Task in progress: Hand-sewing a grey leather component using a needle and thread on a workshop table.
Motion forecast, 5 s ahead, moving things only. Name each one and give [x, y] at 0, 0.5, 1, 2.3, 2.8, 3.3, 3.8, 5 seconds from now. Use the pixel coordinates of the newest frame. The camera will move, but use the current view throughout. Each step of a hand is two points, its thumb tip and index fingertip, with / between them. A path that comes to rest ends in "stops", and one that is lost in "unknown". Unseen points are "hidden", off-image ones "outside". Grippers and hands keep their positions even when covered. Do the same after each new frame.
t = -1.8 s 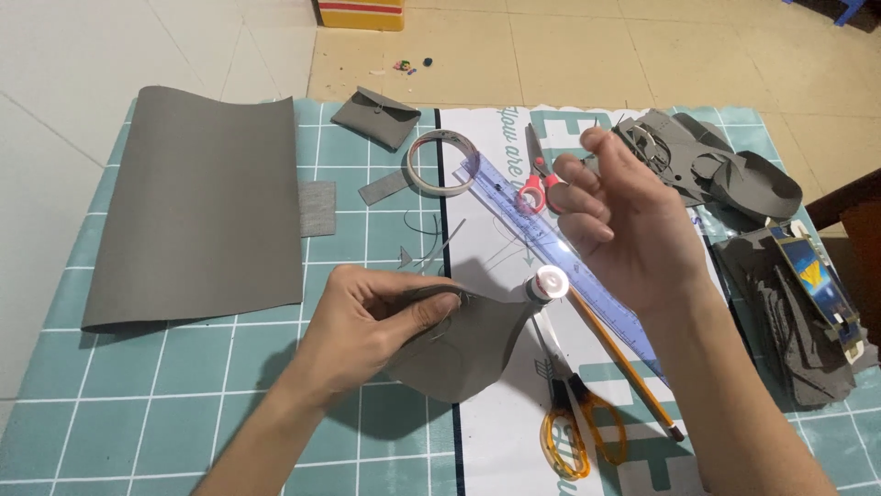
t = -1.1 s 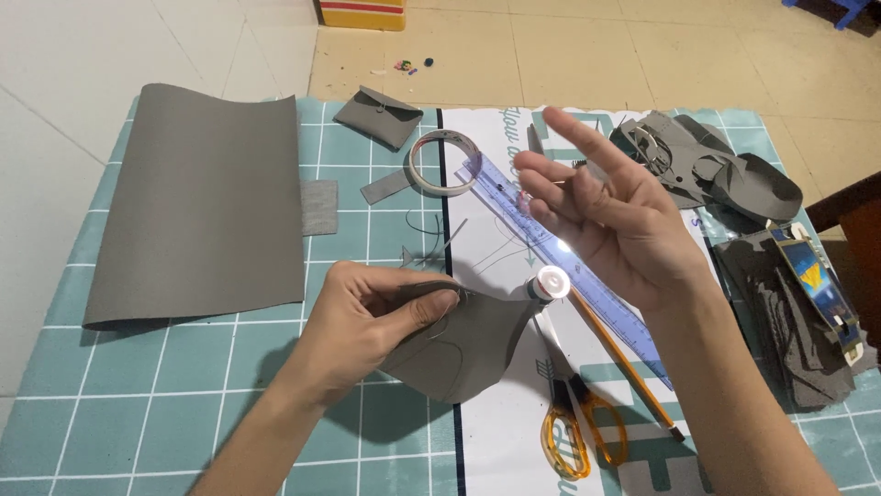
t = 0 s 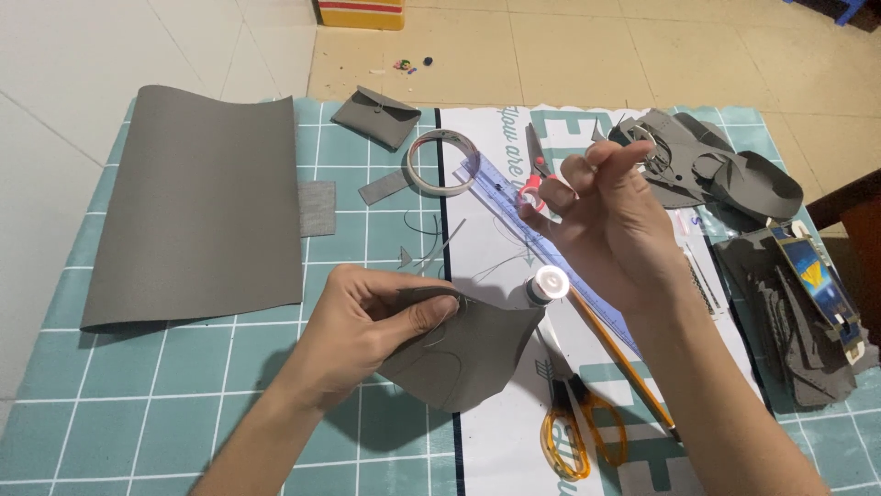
grey leather piece with stitching: [458, 347] [459, 348] [459, 351] [459, 355] [462, 358] [463, 365] [463, 371] [471, 395]
sewing needle with thread: [600, 149] [613, 130] [606, 132] [602, 140] [617, 131] [640, 127] [568, 150] [541, 163]
left hand: [452, 306]/[464, 290] [453, 306]/[465, 294] [456, 308]/[468, 297] [455, 311]/[468, 303] [457, 314]/[469, 307] [462, 321]/[472, 307] [462, 329]/[473, 311] [456, 352]/[469, 333]
right hand: [638, 145]/[596, 164] [627, 123]/[605, 163] [632, 114]/[570, 129] [600, 150]/[585, 216] [607, 143]/[591, 195] [628, 143]/[588, 180] [568, 156]/[535, 195] [558, 189]/[559, 189]

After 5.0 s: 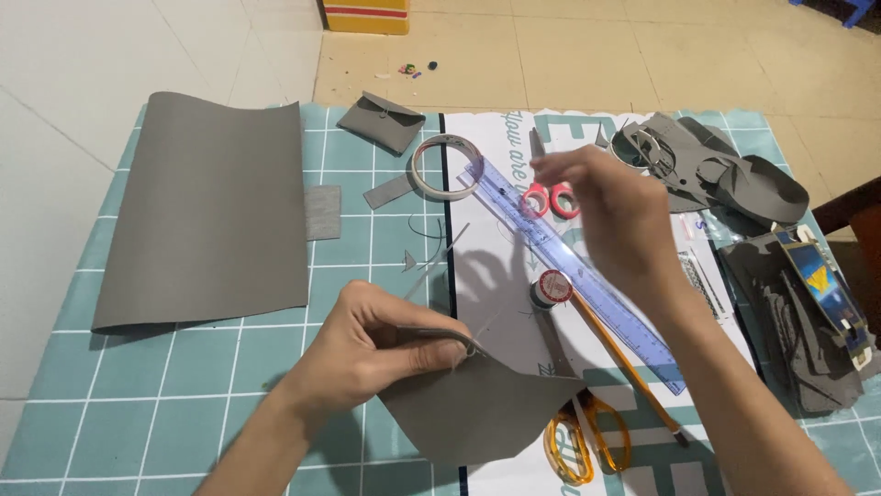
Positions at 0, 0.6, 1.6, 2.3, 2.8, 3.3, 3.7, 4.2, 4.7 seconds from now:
grey leather piece with stitching: [474, 395] [459, 373] [458, 376] stops
sewing needle with thread: [544, 165] [615, 148] [629, 144] [652, 134] [667, 130] [681, 123] [671, 130] [707, 120] [736, 104]
left hand: [459, 352]/[471, 334] [442, 323]/[456, 310] [426, 325]/[444, 317] [431, 329]/[445, 316] [434, 331]/[447, 317] [439, 334]/[452, 319] [451, 331]/[462, 315] [454, 331]/[466, 318] [453, 337]/[466, 324]
right hand: [561, 192]/[561, 192] [652, 128]/[605, 147] [629, 145]/[603, 150] [658, 128]/[626, 144] [668, 125]/[648, 132] [688, 118]/[667, 130] [670, 131]/[641, 149] [692, 121]/[661, 150] [708, 107]/[683, 136]

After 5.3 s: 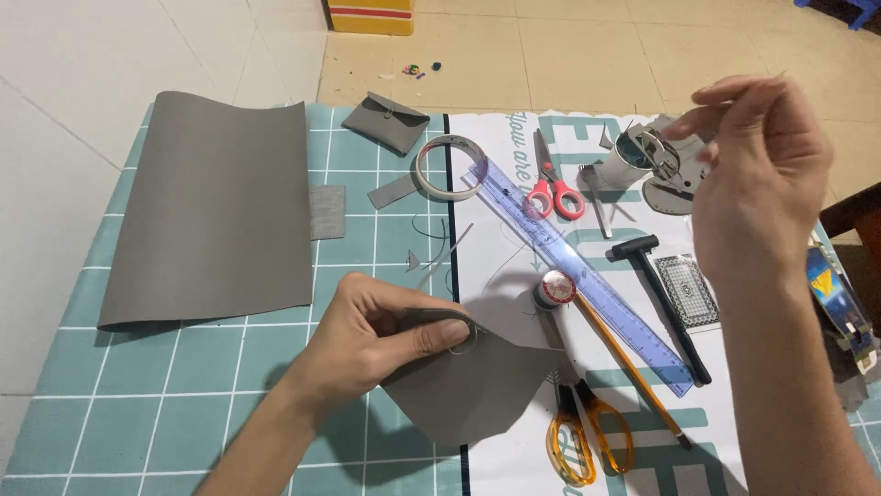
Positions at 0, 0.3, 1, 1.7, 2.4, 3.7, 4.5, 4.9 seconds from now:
grey leather piece with stitching: [467, 379] [460, 358] [457, 346] [464, 386] [456, 402] [478, 354] [451, 325] [447, 316]
sewing needle with thread: [778, 77] [770, 85] [720, 102] [581, 158] [536, 186] [627, 136] [632, 133] [548, 177]
left hand: [461, 331]/[474, 318] [458, 308]/[471, 308] [454, 315]/[464, 297] [472, 342]/[482, 335] [476, 359]/[486, 352] [460, 327]/[470, 313] [443, 289]/[448, 276] [440, 278]/[440, 262]
right hand: [759, 84]/[704, 101] [753, 98]/[695, 105] [713, 110]/[689, 112] [585, 160]/[555, 166] [572, 182]/[537, 180] [624, 147]/[600, 122] [625, 150]/[629, 149] [552, 182]/[547, 188]

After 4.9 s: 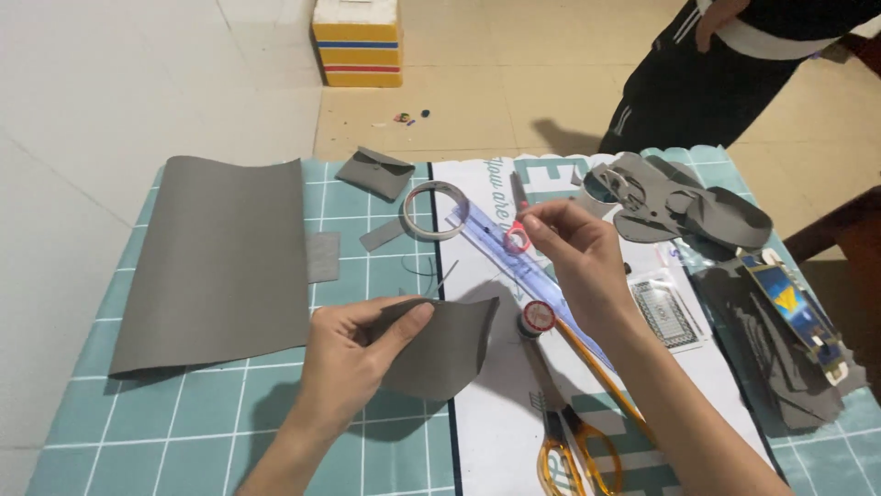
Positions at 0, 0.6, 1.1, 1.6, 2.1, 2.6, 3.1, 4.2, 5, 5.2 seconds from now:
grey leather piece with stitching: [435, 347] [434, 343] [433, 342] [431, 344] [439, 352] [434, 355] [430, 350] [447, 348] [464, 358] [462, 360]
sewing needle with thread: [520, 216] [470, 255] [472, 253] [476, 249] [509, 227] [573, 184] [523, 215] [473, 284] [480, 336] [480, 337]
left hand: [426, 312]/[428, 297] [427, 310]/[428, 292] [425, 308]/[427, 293] [425, 311]/[424, 294] [430, 318]/[432, 301] [422, 315]/[426, 303] [422, 313]/[424, 298] [447, 343]/[452, 323] [446, 359]/[464, 337] [442, 356]/[466, 338]
right hand: [524, 221]/[520, 226] [484, 260]/[472, 257] [485, 258]/[472, 256] [489, 254]/[478, 253] [520, 234]/[510, 227] [577, 191]/[573, 188] [539, 220]/[527, 216] [496, 277]/[485, 279] [539, 301]/[492, 323] [535, 305]/[492, 326]

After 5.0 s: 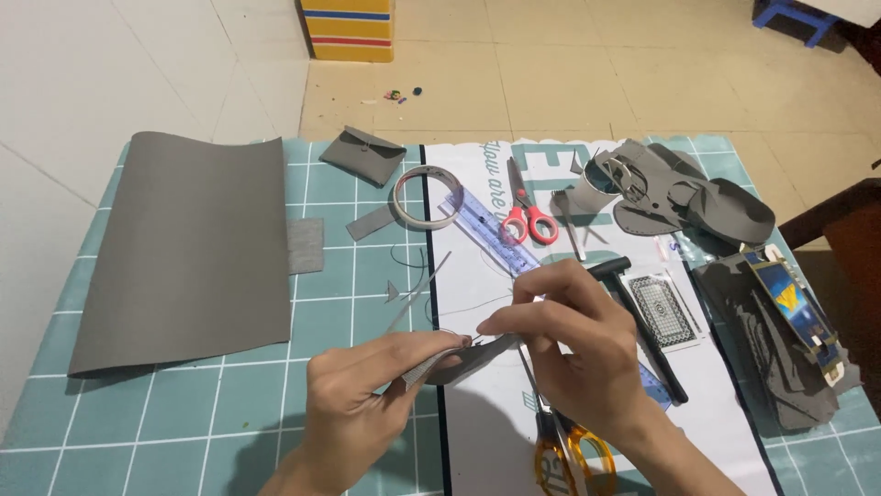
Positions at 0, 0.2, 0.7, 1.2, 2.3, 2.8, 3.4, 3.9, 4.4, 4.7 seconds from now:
grey leather piece with stitching: [457, 361] [455, 363] [462, 382] [446, 409] [475, 411] [469, 424] [463, 424] [463, 414] [457, 402] [468, 417]
sewing needle with thread: [475, 338] [475, 339] [470, 344] [462, 343] [515, 373] [479, 364] [483, 348] [503, 320] [476, 323] [463, 339]
left hand: [438, 361]/[458, 339] [433, 358]/[460, 341] [454, 364]/[462, 344] [448, 360]/[459, 342] [463, 391]/[475, 376] [472, 398]/[488, 374] [463, 382]/[475, 374] [460, 376]/[470, 366] [464, 366]/[472, 364] [477, 386]/[482, 379]
right hand: [539, 301]/[488, 325] [534, 304]/[488, 327] [524, 320]/[482, 332] [468, 329]/[463, 340] [514, 346]/[516, 362] [480, 342]/[479, 357] [496, 334]/[496, 352] [500, 318]/[499, 331] [485, 316]/[488, 332] [482, 327]/[481, 343]

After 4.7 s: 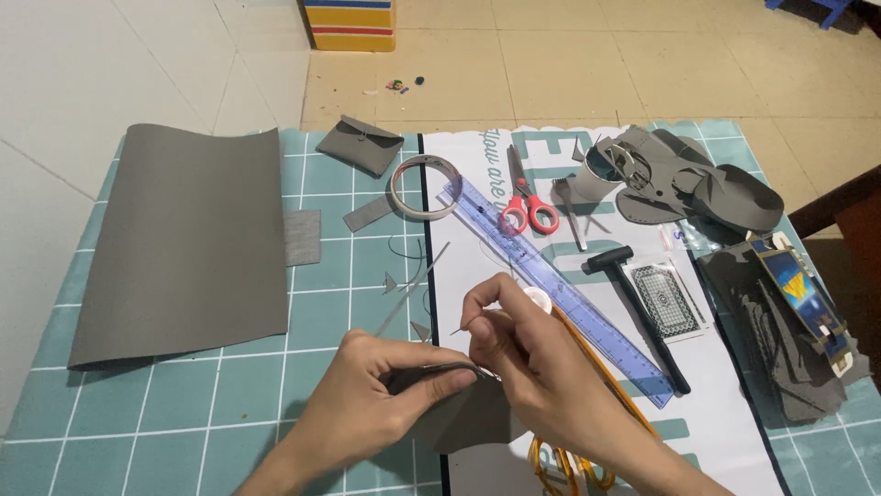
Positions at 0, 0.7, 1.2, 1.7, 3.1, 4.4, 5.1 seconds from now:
sewing needle with thread: [458, 331] [487, 286] [472, 317] [465, 315] [474, 369] [460, 339] [461, 333]
left hand: [473, 378]/[478, 370] [454, 363]/[465, 355] [459, 370]/[467, 365] [466, 381]/[475, 362] [457, 388]/[470, 376] [448, 351]/[464, 339] [444, 347]/[456, 329]
right hand: [478, 318]/[477, 334] [503, 322]/[483, 338] [480, 362]/[480, 370] [479, 355]/[485, 367] [514, 329]/[480, 360] [485, 329]/[468, 333] [516, 334]/[469, 329]

